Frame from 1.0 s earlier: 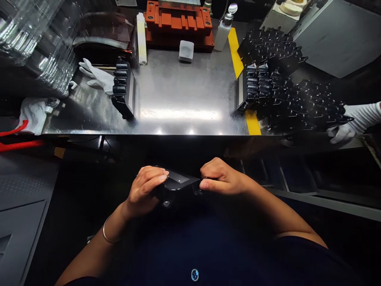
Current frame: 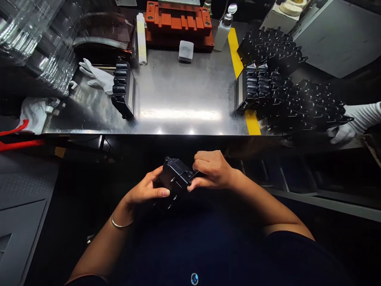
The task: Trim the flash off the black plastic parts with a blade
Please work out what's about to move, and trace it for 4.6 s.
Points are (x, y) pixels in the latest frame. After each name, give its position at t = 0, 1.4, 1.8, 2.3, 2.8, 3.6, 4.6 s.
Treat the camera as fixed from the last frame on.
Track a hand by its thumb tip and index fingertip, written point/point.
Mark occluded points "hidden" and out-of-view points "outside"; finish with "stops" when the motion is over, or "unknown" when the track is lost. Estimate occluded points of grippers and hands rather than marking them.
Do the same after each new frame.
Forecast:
black plastic housing with silver strip: (175, 180) (165, 168) (164, 169) (165, 169) (164, 172) (166, 170) (159, 162)
thin trimming blade: (195, 174) (186, 161) (188, 162) (187, 162) (192, 189) (192, 176) (188, 162)
left hand: (169, 193)/(177, 171) (163, 167)/(166, 161) (161, 169)/(164, 167) (164, 173)/(167, 172) (163, 184)/(168, 175) (163, 171)/(170, 171) (164, 168)/(165, 170)
right hand: (187, 191)/(200, 176) (188, 164)/(182, 160) (191, 164)/(186, 164) (188, 163)/(184, 165) (189, 210)/(200, 194) (193, 181)/(200, 180) (187, 162)/(187, 166)

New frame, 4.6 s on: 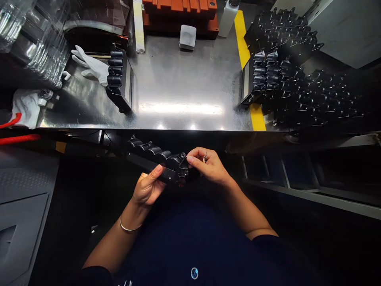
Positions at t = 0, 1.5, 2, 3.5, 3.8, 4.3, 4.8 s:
black plastic housing with silver strip: (158, 159) (167, 163) (168, 169) (155, 158) (160, 160) (165, 162) (161, 164)
thin trimming blade: (188, 159) (188, 156) (205, 155) (183, 152) (185, 155) (189, 161) (188, 156)
left hand: (163, 165)/(164, 167) (160, 163)/(165, 154) (161, 168)/(168, 159) (158, 162)/(155, 161) (162, 162)/(163, 159) (160, 168)/(159, 162) (164, 166)/(160, 167)
right hand: (187, 159)/(188, 163) (189, 157)/(193, 164) (189, 166)/(198, 170) (183, 155)/(180, 160) (184, 159)/(180, 166) (191, 165)/(183, 165) (189, 160)/(183, 160)

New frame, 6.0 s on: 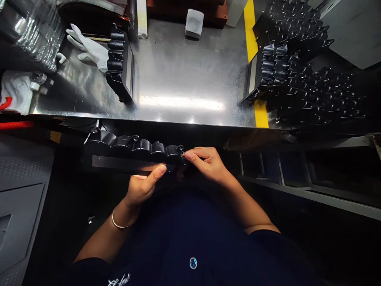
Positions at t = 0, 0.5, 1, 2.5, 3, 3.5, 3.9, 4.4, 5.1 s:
black plastic housing with silver strip: (135, 154) (149, 152) (157, 154) (181, 163) (181, 180) (179, 184) (179, 185) (181, 187) (182, 186)
thin trimming blade: (185, 154) (206, 160) (211, 165) (212, 165) (203, 166) (193, 169) (184, 171) (190, 181) (195, 185)
left hand: (164, 166)/(164, 163) (167, 159)/(168, 158) (169, 164)/(168, 164) (168, 164)/(171, 162) (179, 167)/(177, 173) (177, 170)/(175, 174) stops
right hand: (184, 155)/(182, 162) (188, 157)/(188, 163) (192, 176)/(198, 176) (187, 176)/(185, 154) (190, 168)/(184, 167) (190, 162)/(187, 168) (187, 170)/(190, 179) (192, 177)/(200, 188) (198, 186)/(205, 195)

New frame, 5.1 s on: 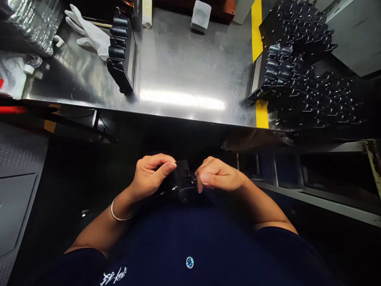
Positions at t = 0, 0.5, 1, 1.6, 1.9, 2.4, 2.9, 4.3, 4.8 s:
black plastic housing with silver strip: (182, 180) (180, 173) (178, 168) (171, 170) (171, 171) (170, 167) (174, 165) (145, 70) (140, 63)
thin trimming blade: (195, 180) (194, 168) (193, 166) (206, 156) (207, 157) (203, 161) (187, 168) hidden (183, 83)
left hand: (177, 162)/(176, 168) (174, 155)/(173, 162) (172, 150)/(173, 156) (171, 142)/(169, 155) (170, 143)/(170, 155) (169, 142)/(168, 154) (169, 147)/(170, 154) (153, 146)/(155, 143) (149, 88)/(147, 72)
right hand: (199, 180)/(204, 190) (186, 186)/(197, 174) (184, 175)/(196, 170) (190, 156)/(187, 158) (190, 156)/(188, 156) (190, 163)/(186, 167) (189, 170)/(194, 180) (147, 59)/(153, 55) (181, 86)/(181, 84)

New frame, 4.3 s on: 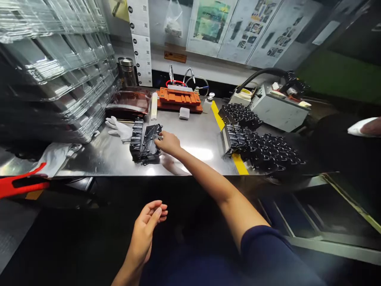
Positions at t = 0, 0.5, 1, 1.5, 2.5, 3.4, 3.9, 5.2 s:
black plastic housing with silver strip: (151, 143) (149, 141) (144, 134) (145, 139) stops
black plastic housing with silver strip: (227, 141) (227, 141) (231, 141) (192, 171) (174, 161) (178, 165) (186, 157) (184, 156)
thin trimming blade: hidden (179, 150) (199, 168) (227, 193) (205, 151) (197, 133) hidden (194, 121)
folded white wiping cloth: (185, 114) (185, 114) (185, 114) (185, 114) (185, 114) (185, 114) (187, 112) (186, 122)
left hand: (162, 206)/(161, 202) (157, 158)/(156, 148) (150, 139)/(147, 133) (184, 178)/(187, 176) (171, 181)/(176, 170) (179, 178)/(177, 172) (182, 174)/(184, 162) (183, 174)/(182, 162)
right hand: (156, 140)/(159, 136) (178, 153)/(177, 151) (231, 144)/(235, 140) (210, 172)/(209, 173) (206, 152)/(206, 158) (198, 134)/(198, 133) (182, 117)/(185, 113) (185, 138)/(184, 130)

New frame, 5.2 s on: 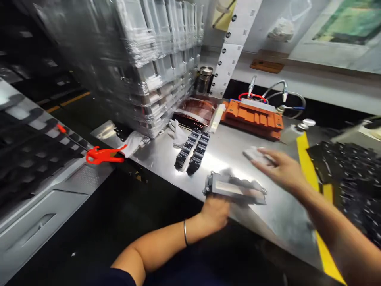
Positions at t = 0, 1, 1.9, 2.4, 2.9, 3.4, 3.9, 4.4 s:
black plastic housing with silver strip: (235, 190) (234, 191) (242, 197) (223, 226) (199, 264) (206, 276) (214, 259) (220, 243)
thin trimming blade: (271, 160) (283, 252) hidden hidden (291, 238) (291, 239) (274, 215) (267, 238)
folded white wiping cloth: (256, 156) (243, 202) (247, 137) stops
left hand: (226, 212)/(230, 197) (230, 214)/(232, 197) (232, 218)/(230, 204) (206, 226)/(210, 220) (192, 249)/(195, 250) (201, 264)/(196, 266) unknown
right hand: (248, 176)/(249, 164) (239, 207)/(246, 193) unknown

